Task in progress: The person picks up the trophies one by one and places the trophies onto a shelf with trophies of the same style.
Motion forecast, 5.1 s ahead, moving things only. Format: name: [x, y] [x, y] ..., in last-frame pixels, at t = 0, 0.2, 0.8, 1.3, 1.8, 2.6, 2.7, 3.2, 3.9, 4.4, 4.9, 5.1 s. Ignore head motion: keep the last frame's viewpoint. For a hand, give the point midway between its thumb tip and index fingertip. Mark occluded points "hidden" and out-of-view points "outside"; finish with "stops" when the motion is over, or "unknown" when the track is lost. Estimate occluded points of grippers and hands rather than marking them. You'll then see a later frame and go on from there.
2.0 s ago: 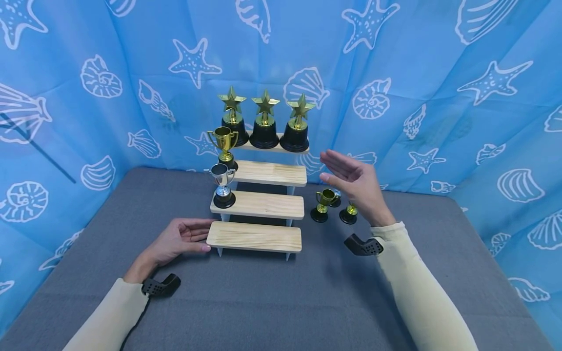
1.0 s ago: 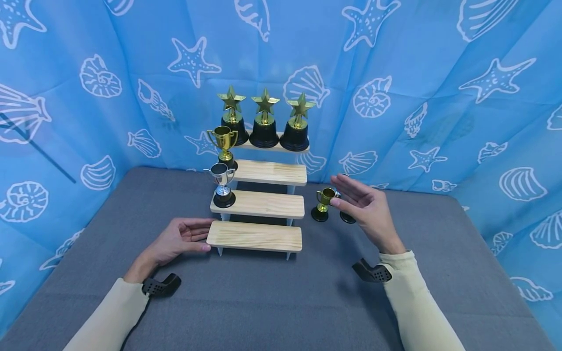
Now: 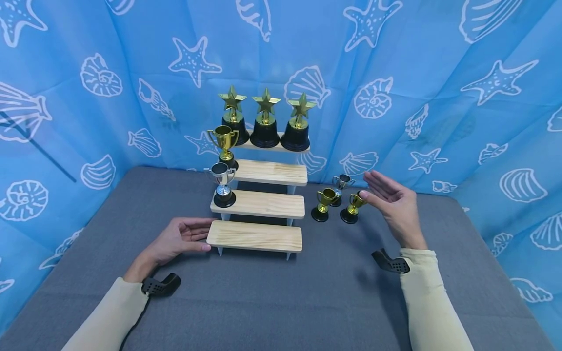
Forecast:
gold cup trophy with black base: [353, 208] [353, 208] [353, 208] [353, 207] [354, 207] [353, 206] [354, 206] [355, 206] [363, 196] [367, 190] stops
right hand: [372, 182] [374, 184] [365, 196] [359, 206] [356, 208] [354, 209] [354, 209] [355, 208] [361, 198] [363, 191] [361, 189] [358, 189]

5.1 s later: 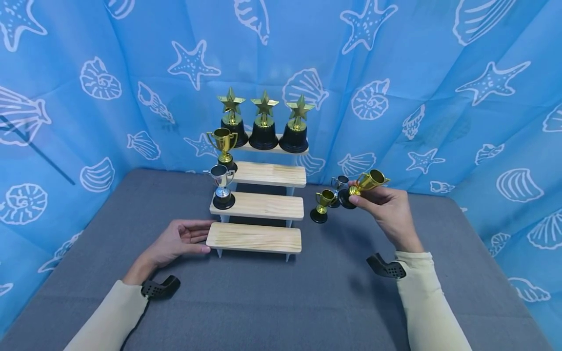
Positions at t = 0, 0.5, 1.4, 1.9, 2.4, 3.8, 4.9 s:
gold cup trophy with black base: [361, 187] [341, 181] [297, 160] [276, 155] [266, 155] [260, 155] [261, 155]
right hand: [356, 189] [337, 184] [294, 164] [275, 160] [265, 160] [260, 163] [261, 163]

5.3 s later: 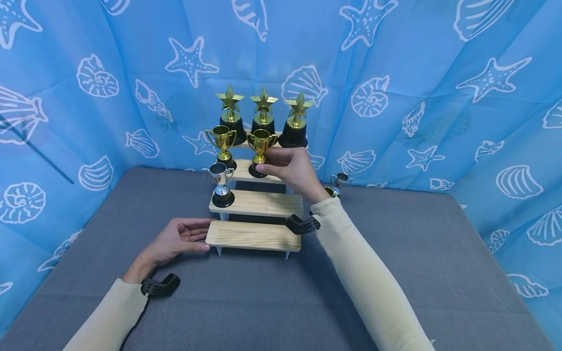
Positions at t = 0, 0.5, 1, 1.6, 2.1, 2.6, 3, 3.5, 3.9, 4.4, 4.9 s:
gold cup trophy with black base: [328, 193] [328, 193] [328, 193] [328, 193] [328, 193] [328, 193] [328, 193] [328, 193] [328, 193] [321, 204] [322, 204]
right hand: [263, 160] [273, 163] [286, 167] [303, 173] [326, 174] [344, 181] [346, 185] [337, 193] [330, 202] [327, 206] [325, 207]

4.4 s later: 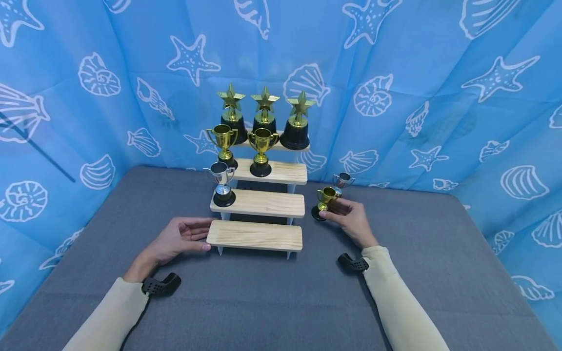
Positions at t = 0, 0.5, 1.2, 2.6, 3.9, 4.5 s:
gold cup trophy with black base: [323, 204] [324, 204] [323, 205] [332, 191] [326, 167] [306, 155]
right hand: [329, 206] [327, 207] [327, 209] [332, 196] [323, 172] [305, 160]

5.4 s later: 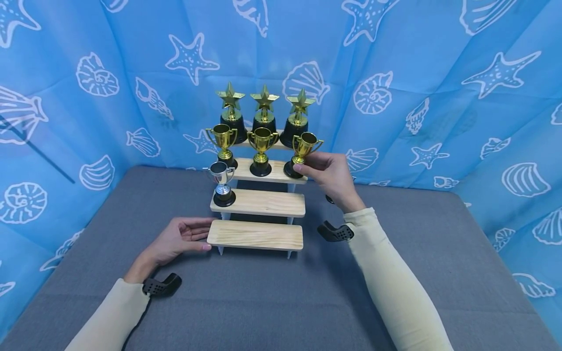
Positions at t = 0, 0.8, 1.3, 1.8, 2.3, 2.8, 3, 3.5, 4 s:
right hand: [301, 161] [300, 163] [300, 162] [300, 162] [300, 162] [301, 161] [303, 161] [318, 167] [335, 172]

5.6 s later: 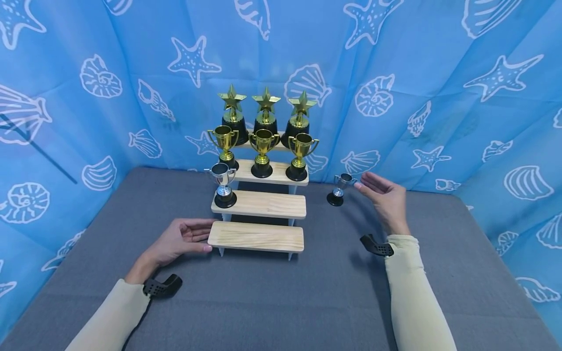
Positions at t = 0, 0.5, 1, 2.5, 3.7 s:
right hand: [367, 178] [353, 186] [343, 191] stops

